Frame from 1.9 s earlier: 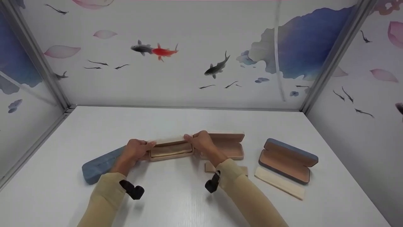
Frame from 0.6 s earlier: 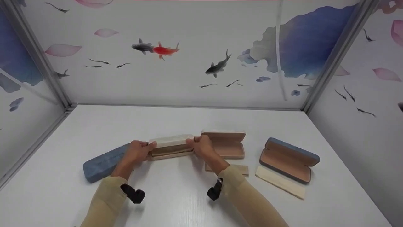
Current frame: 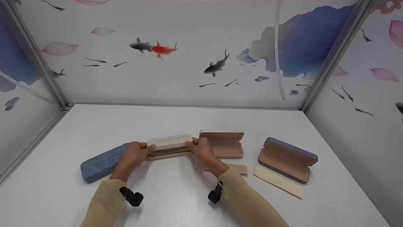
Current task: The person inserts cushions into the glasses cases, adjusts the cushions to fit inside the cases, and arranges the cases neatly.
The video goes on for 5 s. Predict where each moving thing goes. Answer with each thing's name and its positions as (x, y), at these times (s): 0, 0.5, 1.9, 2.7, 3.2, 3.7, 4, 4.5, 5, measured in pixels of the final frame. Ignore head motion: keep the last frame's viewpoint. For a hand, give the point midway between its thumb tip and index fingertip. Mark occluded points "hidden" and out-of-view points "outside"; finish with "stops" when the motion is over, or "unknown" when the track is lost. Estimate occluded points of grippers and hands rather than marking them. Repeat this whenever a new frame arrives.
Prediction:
left hand: (157, 151) (158, 148) (159, 150) (159, 150) (158, 151) (158, 151) (159, 151) (155, 147) (156, 143)

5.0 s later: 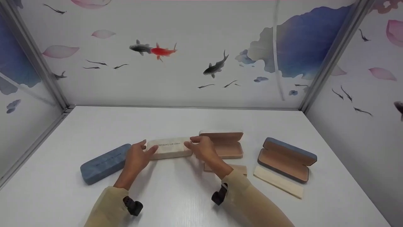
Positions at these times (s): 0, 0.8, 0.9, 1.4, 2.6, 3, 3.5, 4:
left hand: (155, 144) (168, 137) (171, 138) (190, 139) (211, 151) (210, 156) (210, 158) (212, 164)
right hand: (191, 141) (203, 144) (206, 144) (223, 144) (244, 150) (247, 153) (245, 157) (245, 163)

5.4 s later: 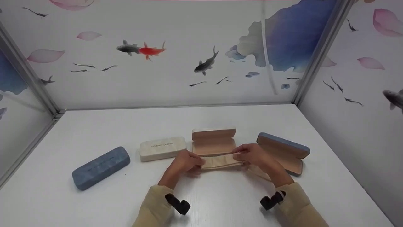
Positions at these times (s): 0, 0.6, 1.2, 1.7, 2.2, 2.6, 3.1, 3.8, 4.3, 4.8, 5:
folded beige cloth cushion: (221, 161) (219, 155) (215, 151) (214, 147) (213, 141) (213, 142) (213, 145) stops
left hand: (207, 162) (205, 154) (200, 150) (200, 145) (198, 141) (198, 142) (198, 142) (197, 144) (197, 145) (195, 136) (196, 133)
right hand: (235, 155) (236, 149) (235, 146) (234, 142) (233, 139) (233, 138) (233, 140) (233, 140) (233, 140) (241, 132) (239, 127)

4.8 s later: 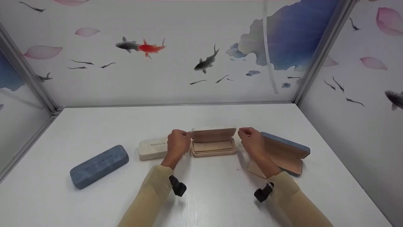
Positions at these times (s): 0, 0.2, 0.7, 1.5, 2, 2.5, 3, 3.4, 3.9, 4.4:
left hand: (194, 135) (196, 132) (196, 129) (196, 128) (197, 130) (198, 133) (199, 137) (199, 139) stops
right hand: (242, 131) (239, 127) (237, 124) (232, 133) (232, 136) (231, 136) (233, 137) (233, 137) (233, 139) (232, 142)

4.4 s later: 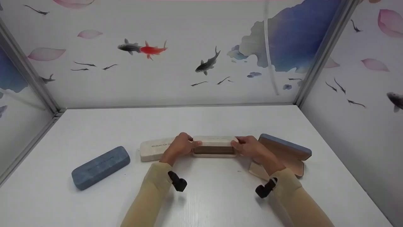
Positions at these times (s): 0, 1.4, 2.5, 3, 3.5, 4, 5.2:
left hand: (200, 143) (201, 146) (202, 150) (201, 144) (200, 137) (212, 138) (255, 158)
right hand: (233, 143) (236, 142) (236, 145) (235, 145) (243, 143) (258, 148) (289, 174)

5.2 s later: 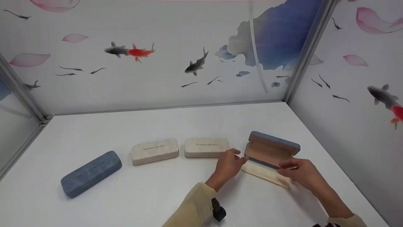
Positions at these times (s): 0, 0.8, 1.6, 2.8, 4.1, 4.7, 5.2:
folded pale yellow cloth cushion: (265, 175) (262, 173) (266, 177) (268, 160) (271, 155) stops
left hand: (247, 155) (246, 162) (248, 165) (249, 151) (252, 145) (251, 146) (250, 140)
right hand: (280, 169) (281, 173) (285, 182) (286, 164) (290, 157) (291, 159) (293, 159)

